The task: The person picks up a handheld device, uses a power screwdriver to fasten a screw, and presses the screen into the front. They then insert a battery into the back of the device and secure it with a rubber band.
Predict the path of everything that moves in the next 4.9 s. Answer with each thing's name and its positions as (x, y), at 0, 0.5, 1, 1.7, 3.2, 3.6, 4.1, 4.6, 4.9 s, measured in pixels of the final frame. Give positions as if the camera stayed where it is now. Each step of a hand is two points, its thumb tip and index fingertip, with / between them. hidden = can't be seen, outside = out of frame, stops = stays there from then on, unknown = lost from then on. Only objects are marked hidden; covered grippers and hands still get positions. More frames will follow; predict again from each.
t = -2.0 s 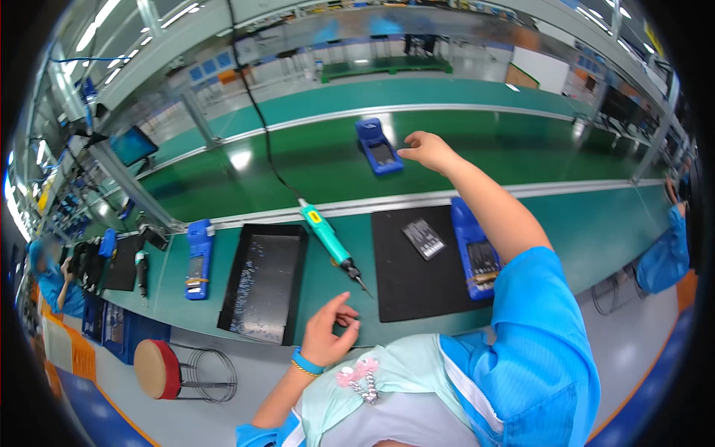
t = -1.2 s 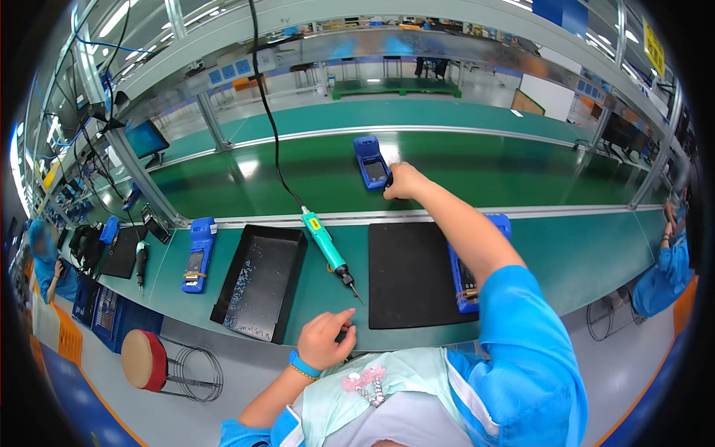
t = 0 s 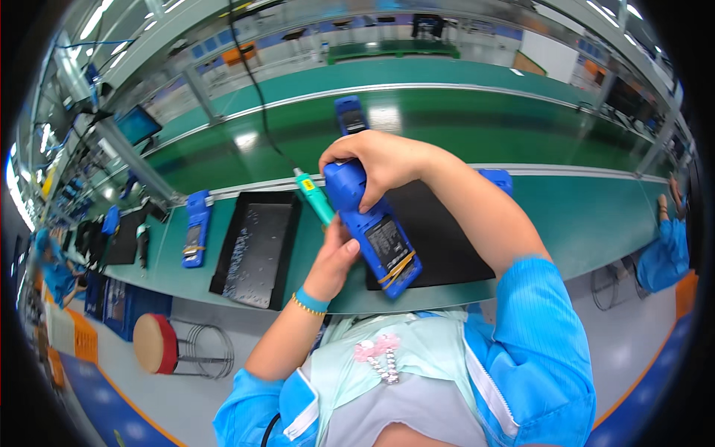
blue handheld terminal: (372, 227) (244, 239) (246, 234) (187, 256) (209, 251) (223, 244) (243, 235) (253, 230) (248, 229)
black battery with white label: (387, 242) (254, 251) (246, 260) (170, 269) (179, 261) (176, 217) (373, 108) (370, 113) (324, 107)
yellow rubber band: (397, 268) (262, 289) (253, 301) (225, 285) hidden (201, 205) (337, 130) (383, 112) (351, 116)
left hand: (352, 243)/(350, 209) (232, 233)/(268, 220) (246, 227)/(261, 221) (176, 245)/(199, 240) (192, 241)/(230, 230) (204, 236)/(245, 230) (220, 234)/(258, 223) (231, 238)/(262, 221) (223, 238)/(261, 214)
right hand: (367, 208)/(328, 169) (298, 304)/(285, 280) (295, 302)/(296, 283) (300, 283)/(314, 279) (253, 281)/(246, 246) (262, 230)/(270, 209) (393, 123)/(390, 117) (392, 107)/(387, 97) (333, 168)/(326, 139)

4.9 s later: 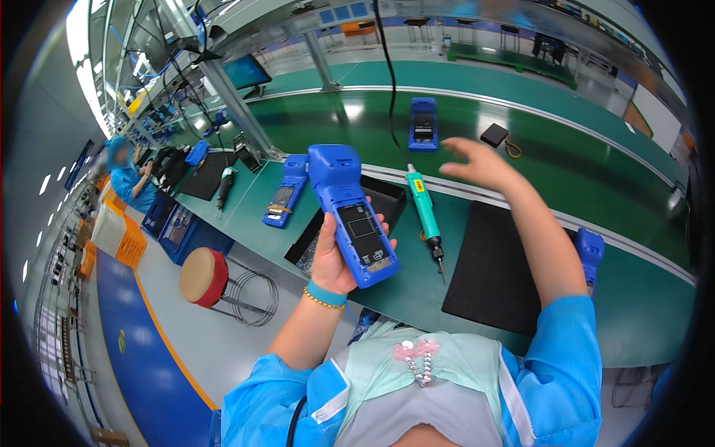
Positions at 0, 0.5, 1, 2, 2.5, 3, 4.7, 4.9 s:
blue handheld terminal: (352, 216) (311, 205) (307, 197) (318, 187) (330, 192) (328, 190) (334, 192) (328, 192)
left hand: (321, 214)/(366, 200) (287, 201)/(324, 197) (303, 193)/(310, 201) (336, 194)/(298, 185) (353, 207)/(307, 191) (349, 205)/(305, 189) (352, 208)/(308, 186) (346, 206)/(302, 185)
right hand: (448, 176)/(448, 144) (349, 266)/(345, 246) (336, 253)/(334, 236) (350, 243)/(345, 219) (348, 227)/(348, 224) (345, 230)/(340, 223) stops

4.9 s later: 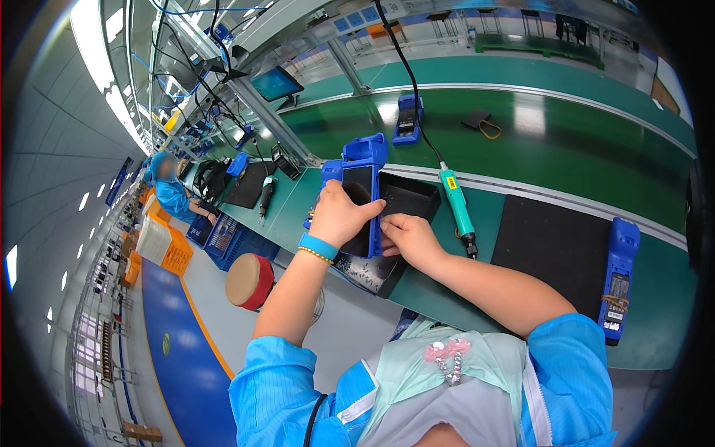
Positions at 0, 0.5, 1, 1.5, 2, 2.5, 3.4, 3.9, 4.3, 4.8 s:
blue handheld terminal: (362, 194) (363, 196) (351, 196) (351, 197) (357, 201) (356, 198) (356, 201) (336, 202) (348, 196) (312, 220)
left hand: (380, 206)/(337, 188) (374, 206)/(340, 189) (349, 193)/(353, 198) (326, 193)/(360, 192) (332, 202)/(366, 198) (339, 202)/(361, 202) (335, 200)/(364, 204) (317, 210)/(356, 193) (356, 210)/(361, 190) (315, 244)/(351, 198)
right hand: (381, 226)/(377, 228) (378, 226)/(375, 230) (386, 236)/(383, 232) (372, 227)/(370, 222) (372, 226)/(371, 224) (373, 233)/(375, 228) (383, 237)/(379, 228) (380, 231)/(377, 219) (369, 256)/(383, 206) (357, 298)/(361, 203)

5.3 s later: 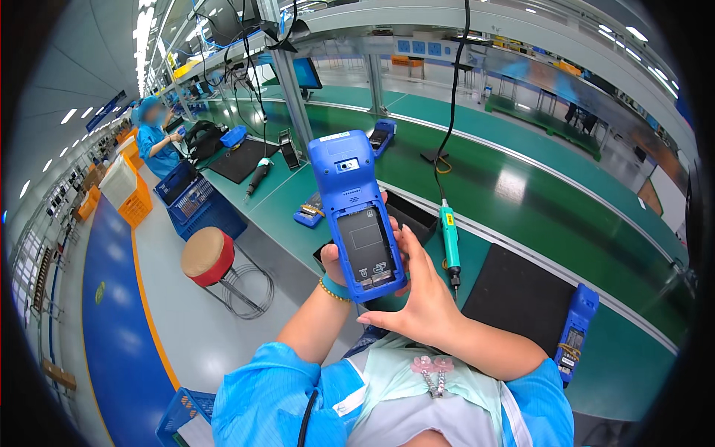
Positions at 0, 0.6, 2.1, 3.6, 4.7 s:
blue handheld terminal: (357, 217) (467, 190) (503, 173) stops
blue handheld terminal: (574, 333) (574, 333) (571, 301) (304, 214) (336, 238)
yellow rubber band: (569, 351) hidden (565, 335) (407, 233) (532, 199)
left hand: (330, 249)/(383, 197) (414, 280)/(417, 224) (434, 332)/(451, 306) (285, 201)/(317, 200) (311, 219)/(349, 226)
right hand: (364, 321)/(408, 226) (465, 261)/(504, 217) (552, 341)/(583, 320) (407, 247)/(415, 246) (539, 191)/(539, 191)

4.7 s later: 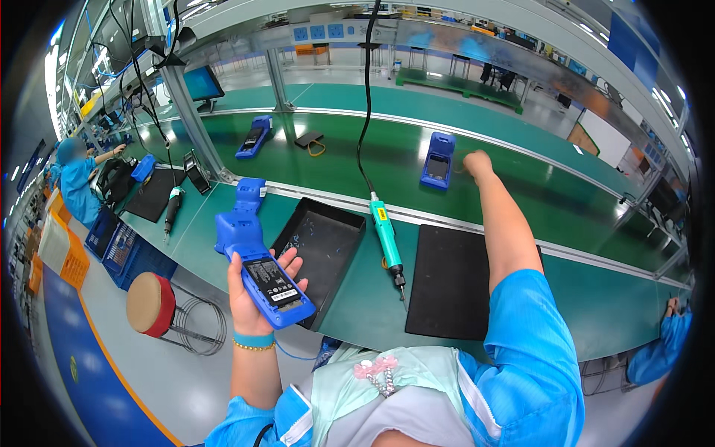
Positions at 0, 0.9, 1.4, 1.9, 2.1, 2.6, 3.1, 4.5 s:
blue handheld terminal: (261, 270) (255, 240) (262, 237) (261, 241) (259, 242) (259, 235) (258, 234) (264, 245)
left hand: (230, 255)/(272, 251) (267, 237)/(268, 236) (259, 233)/(269, 239) (254, 230)/(271, 238) (257, 230)/(267, 241) (275, 230)/(265, 236) (279, 231)/(259, 231) (225, 250)/(279, 228)
right hand: (469, 159)/(468, 159) (288, 295)/(291, 277) (292, 301)/(291, 281) (296, 300)/(290, 273) (297, 297)/(288, 260) (298, 290)/(294, 269) (299, 294)/(292, 269) (300, 319)/(300, 287)

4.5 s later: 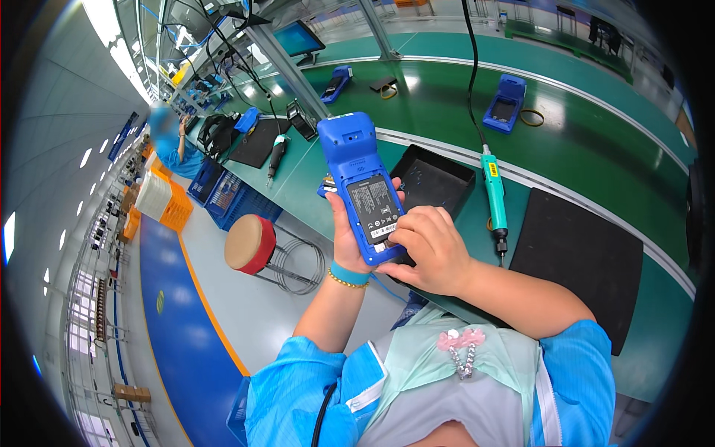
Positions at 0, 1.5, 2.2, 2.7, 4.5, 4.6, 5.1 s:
blue handheld terminal: (362, 190) (359, 208) (359, 193) (355, 191) (373, 165) stops
left hand: (322, 193)/(381, 174) (329, 195)/(376, 194) (320, 215)/(376, 182) (315, 228)/(375, 184) (387, 164)/(372, 163) stops
right hand: (389, 270)/(393, 237) (406, 242)/(395, 217) (396, 265)/(390, 242) (395, 269)/(386, 251) (401, 225)/(405, 205) (401, 225)/(405, 205) (405, 219)/(408, 194)

